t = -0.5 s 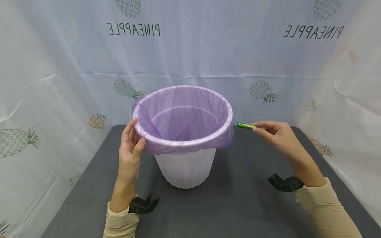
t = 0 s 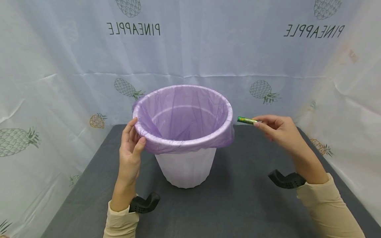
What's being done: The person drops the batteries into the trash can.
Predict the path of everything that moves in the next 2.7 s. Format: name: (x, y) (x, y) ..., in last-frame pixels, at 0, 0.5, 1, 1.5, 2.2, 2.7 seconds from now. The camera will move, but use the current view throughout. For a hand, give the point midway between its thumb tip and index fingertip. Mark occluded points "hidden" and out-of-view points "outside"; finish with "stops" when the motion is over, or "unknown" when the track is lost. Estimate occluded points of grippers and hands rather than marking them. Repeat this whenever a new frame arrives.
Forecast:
green and yellow battery: (247, 121) (248, 117) (244, 113) (238, 112) (229, 113) (227, 113)
right hand: (256, 124) (258, 120) (254, 117) (248, 116) (238, 116) (236, 115)

